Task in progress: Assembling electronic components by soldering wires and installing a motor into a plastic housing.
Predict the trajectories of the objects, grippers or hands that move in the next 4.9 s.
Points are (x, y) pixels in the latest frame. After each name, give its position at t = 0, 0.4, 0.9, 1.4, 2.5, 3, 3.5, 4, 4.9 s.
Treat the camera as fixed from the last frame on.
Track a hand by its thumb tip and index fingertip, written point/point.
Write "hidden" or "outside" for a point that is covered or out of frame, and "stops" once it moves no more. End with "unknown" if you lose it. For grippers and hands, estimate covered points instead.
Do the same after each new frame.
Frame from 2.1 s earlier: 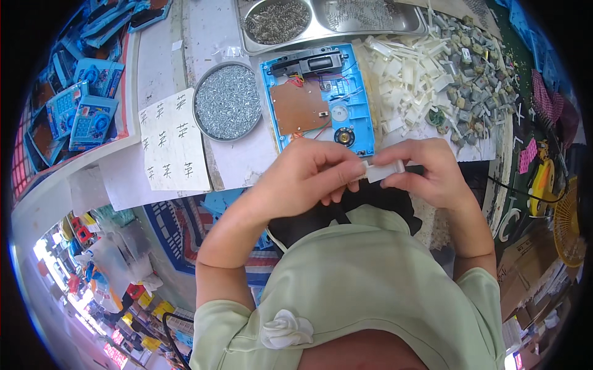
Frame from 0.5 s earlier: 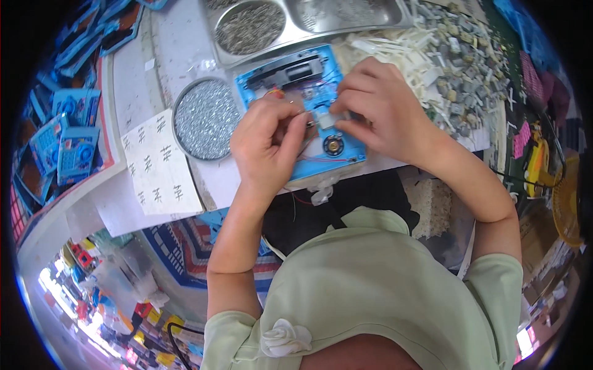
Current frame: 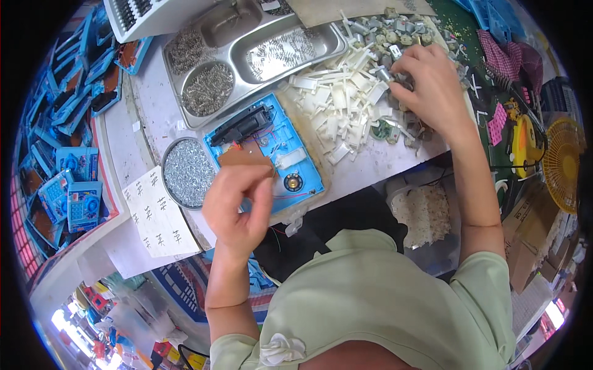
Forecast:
small grey motor: (400, 78) (385, 106) (395, 113) (423, 79) (385, 122) (337, 180) (334, 185) (335, 197) (339, 113)
left hand: (267, 179)/(264, 170) (360, 129)/(361, 115) (385, 117)/(377, 116) (328, 3)/(317, 2) (329, 187)/(332, 175) (326, 200)/(313, 173) (317, 195)/(314, 187) (315, 205)/(309, 197) (283, 156)/(278, 149)
right hand: (399, 84)/(397, 71) (397, 112)/(399, 99) (386, 132)/(387, 101) (418, 87)/(417, 66) (395, 131)/(379, 109) (342, 190)/(318, 170) (339, 192)/(329, 167) (333, 213)/(330, 196) (341, 131)/(336, 110)

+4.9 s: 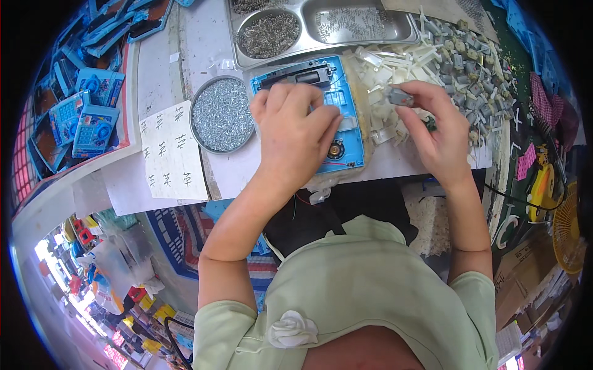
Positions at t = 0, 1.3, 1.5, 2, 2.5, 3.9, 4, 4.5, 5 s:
small grey motor: (399, 96) (343, 102) (334, 103) stops
thin yellow wire: hidden hidden (305, 95) (328, 86) (305, 93) hidden hidden hidden (307, 92)
thin red wire: hidden (284, 102) (275, 110) (282, 107) (289, 105) hidden hidden hidden (290, 96)
left hand: (331, 121)/(330, 112) (282, 125)/(277, 124) (263, 116)/(257, 120) (315, 98)/(315, 78) (285, 118)/(283, 106) (314, 123)/(321, 114) (313, 122)/(321, 114) (300, 95)/(300, 87) (282, 92)/(273, 86)
right hand: (397, 114)/(399, 91) (300, 108)/(302, 102) (326, 101)/(329, 98) (336, 90)/(337, 82) (329, 99)/(325, 89) (337, 95)/(331, 87) (338, 92)/(332, 85) (322, 96)/(317, 86) (325, 94)/(328, 92)

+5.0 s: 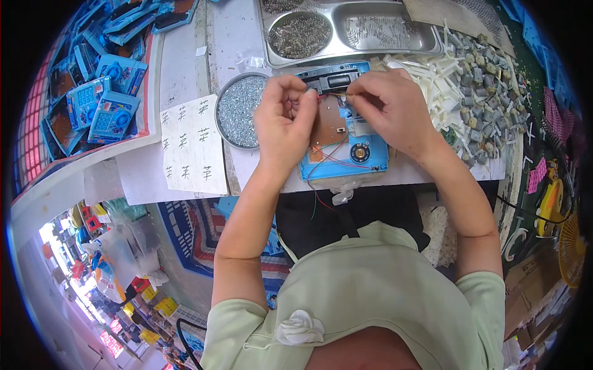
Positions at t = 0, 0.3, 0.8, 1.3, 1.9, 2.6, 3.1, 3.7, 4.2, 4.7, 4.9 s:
black soldering iron: (559, 152) (559, 152) (559, 152) (559, 152) (559, 152) (561, 166) (572, 188) (436, 117) (428, 114) (425, 119) (424, 120)
thin yellow wire: (337, 94) (346, 91) (356, 93) (364, 96) (362, 103) (364, 106) stops
left hand: (313, 92)/(304, 86) (296, 89)/(285, 77) (345, 102)/(350, 91) (354, 103)/(358, 94) (355, 106)/(355, 101) (356, 109)/(355, 104) (352, 109)/(352, 106) (359, 112)/(358, 107) stops
right hand: (355, 97)/(358, 96) (364, 96)/(366, 92) (361, 102)/(363, 94) (381, 101)/(378, 85) (538, 201)/(541, 191) (560, 185)/(558, 178) (574, 212)/(573, 201) (444, 137)/(456, 131) (436, 137)/(447, 131) (430, 146)/(443, 137) (428, 147)/(442, 137)

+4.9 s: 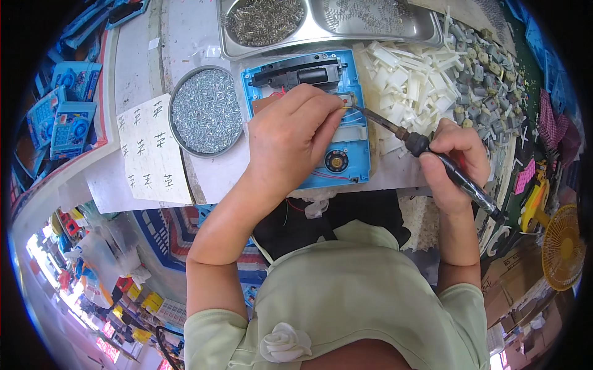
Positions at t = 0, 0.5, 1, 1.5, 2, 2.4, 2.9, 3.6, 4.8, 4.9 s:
black soldering iron: (429, 152) (448, 158) (467, 157) (473, 157) (467, 150) (454, 145) (444, 144) (446, 153) (455, 155) (437, 120)
thin yellow wire: (347, 108) (345, 109) (343, 108) hidden hidden hidden hidden hidden (321, 108) (321, 108)
left hand: (334, 112)/(336, 105) (336, 113)/(337, 107) (334, 113)/(336, 106) (322, 115)/(330, 102) (330, 104)/(336, 95) (328, 106)/(335, 99) (332, 108)/(335, 100) (332, 108)/(335, 101) (307, 104)/(313, 90) (308, 96)/(310, 83)
right hand: (419, 157)/(436, 147) (436, 156)/(453, 146) (437, 158)/(455, 148) (436, 157)/(454, 147) (432, 150)/(450, 141) (421, 150)/(438, 139) (415, 149)/(431, 137) (417, 154)/(436, 141) (430, 143)/(449, 124) (415, 126)/(433, 95)

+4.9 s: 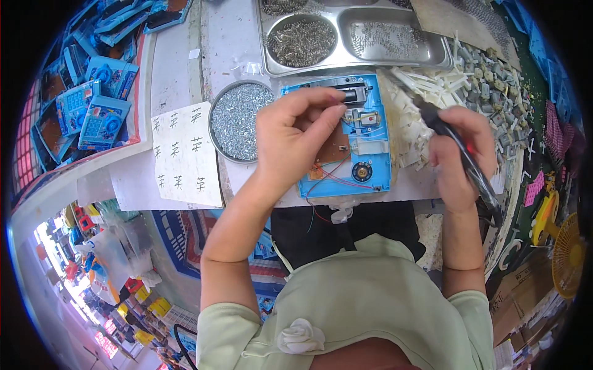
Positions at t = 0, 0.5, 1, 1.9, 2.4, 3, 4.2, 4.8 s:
black soldering iron: (440, 126) (373, 82) (375, 84) (404, 152) (398, 150) (406, 151) (408, 153) (461, 159)
thin red wire: hidden (343, 105) (342, 105) (336, 105) (336, 103) (338, 104) (337, 103) (323, 107)
left hand: (339, 112)/(341, 102) (343, 116)/(344, 111) (333, 115)/(329, 110) (331, 117)/(324, 114) (331, 117)/(324, 115) (332, 117)/(323, 115) (332, 115)/(323, 114) (369, 137)/(363, 130)
right hand: (428, 138)/(442, 111) (356, 107)/(352, 58) (356, 107)/(359, 71) (397, 162)/(403, 139) (391, 158)/(394, 137) (399, 158)/(401, 139) (401, 161)/(405, 139) (457, 168)/(468, 146)

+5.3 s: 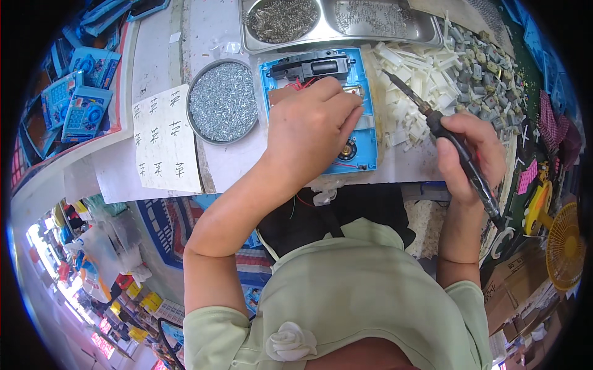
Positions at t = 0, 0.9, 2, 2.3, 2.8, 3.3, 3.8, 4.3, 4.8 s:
black soldering iron: (445, 134) (444, 136) (415, 169) (415, 166) (439, 167) (429, 170) (416, 173) (425, 179) (563, 216)
thin blue wire: (359, 105) (360, 112) (346, 139) (346, 138) (351, 137) (349, 139) (349, 139) (346, 140) hidden
left hand: (351, 110)/(354, 107) (355, 110)/(358, 105) (331, 138)/(337, 134) (331, 139)/(337, 135) (332, 141)/(341, 135) (335, 143)/(339, 136) (335, 140)/(343, 135) (330, 142)/(337, 136) (330, 142)/(333, 135)
right hand: (440, 140)/(452, 118) (437, 142)/(448, 121) (411, 176)/(410, 160) (412, 171)/(410, 153) (440, 176)/(441, 151) (426, 179)/(427, 158) (411, 180)/(413, 164) (427, 187)/(429, 167) (566, 217)/(568, 210)

